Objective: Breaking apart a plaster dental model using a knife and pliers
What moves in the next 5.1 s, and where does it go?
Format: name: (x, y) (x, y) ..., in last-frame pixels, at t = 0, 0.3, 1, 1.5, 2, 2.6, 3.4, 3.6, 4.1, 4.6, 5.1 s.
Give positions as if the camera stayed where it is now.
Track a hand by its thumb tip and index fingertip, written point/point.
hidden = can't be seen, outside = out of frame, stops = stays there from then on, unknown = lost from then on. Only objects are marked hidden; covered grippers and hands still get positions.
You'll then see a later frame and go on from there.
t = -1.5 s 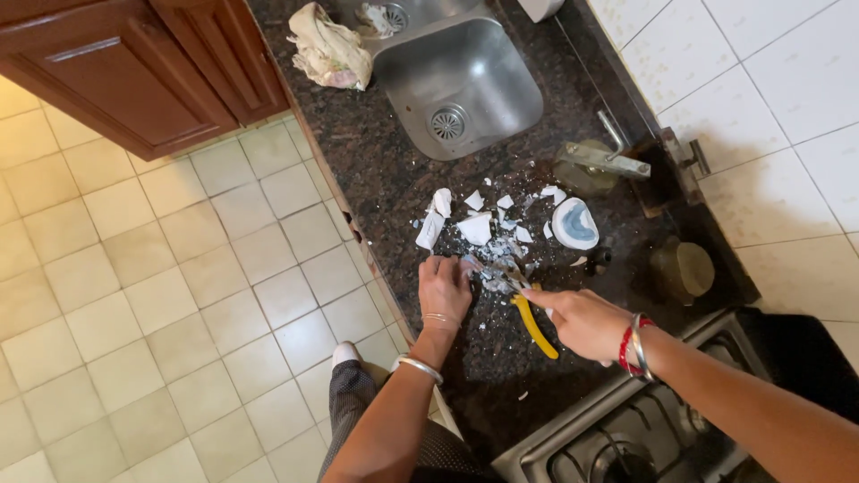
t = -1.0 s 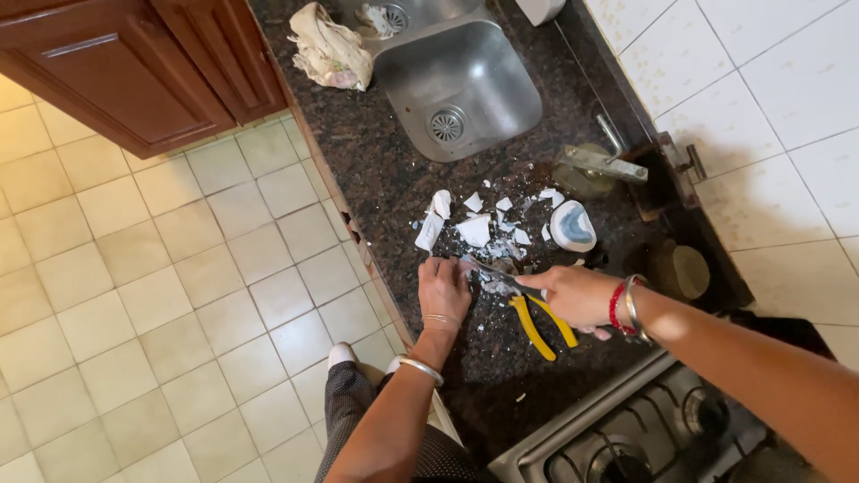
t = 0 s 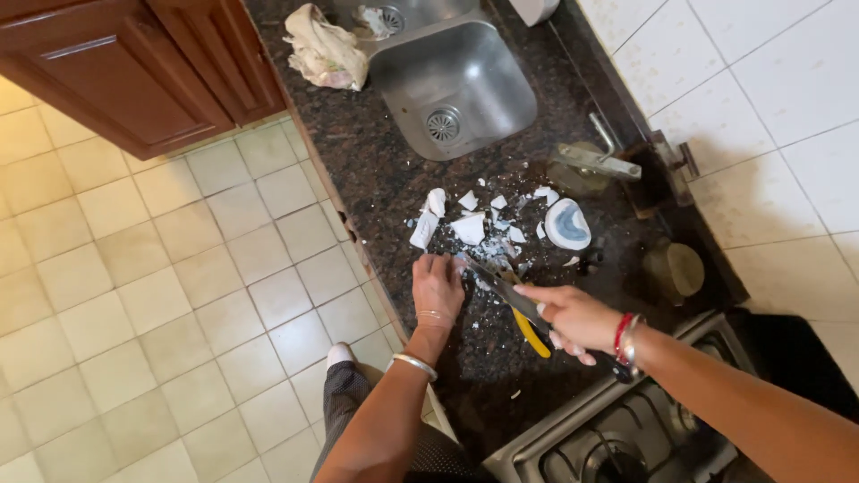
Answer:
kitchen knife with black handle: (529, 309) (570, 289) (566, 267) stops
yellow-handled pliers: (525, 322) (525, 322) (525, 322) (527, 296) (533, 289) (519, 283) (517, 281) (516, 282) (516, 283) (523, 280) (526, 282)
small pink denture piece with plaster: (459, 264) (459, 262) (492, 275) (467, 255) (470, 249) (464, 245) (456, 249) (458, 251) (456, 252) (463, 249) (467, 247)
left hand: (457, 272)/(448, 259) (460, 272)/(450, 265) (495, 291)/(491, 276) (471, 257)/(471, 240) (474, 245)/(475, 242) (472, 242)/(468, 234) (463, 246)/(456, 238) (466, 248)/(461, 239) (463, 251)/(463, 245) (470, 244)/(471, 237) (474, 253)/(476, 243)
right hand: (547, 311)/(522, 293) (583, 322)/(577, 294) (503, 259)/(502, 260) (514, 304)/(529, 283) (512, 307)/(514, 289) (508, 302)/(506, 267) (491, 291)/(495, 276) (499, 295)/(500, 276) (492, 299)/(494, 289) (498, 297)/(497, 284) (499, 296)/(505, 293)

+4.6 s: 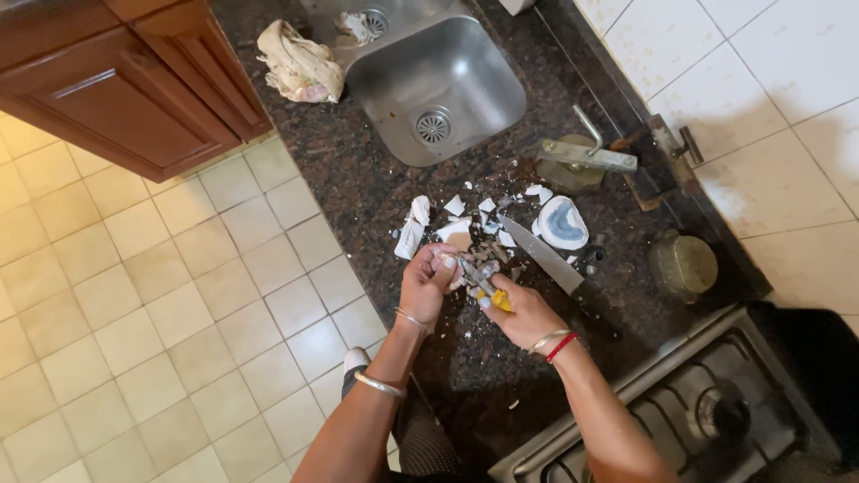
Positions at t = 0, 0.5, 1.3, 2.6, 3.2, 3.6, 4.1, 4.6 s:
yellow-handled pliers: (497, 297) (499, 299) (498, 299) (498, 300) (499, 301) (500, 302) (515, 292) (524, 296)
small pink denture piece with plaster: (447, 260) (452, 258) (453, 256) (453, 262) (455, 263) (458, 265) (465, 264) (470, 261)
left hand: (453, 256)/(455, 248) (460, 263)/(462, 253) (463, 258)/(464, 247) (459, 258)/(464, 252) (460, 255)/(467, 250) (461, 261)/(471, 255) (466, 262)/(467, 246) (454, 242)/(470, 238)
right hand: (485, 309)/(485, 295) (486, 308)/(493, 304) (487, 306)/(489, 290) (489, 310)/(491, 292) (495, 309)/(495, 288) (498, 314)/(497, 287) (504, 298)/(509, 276) (523, 310)/(534, 288)

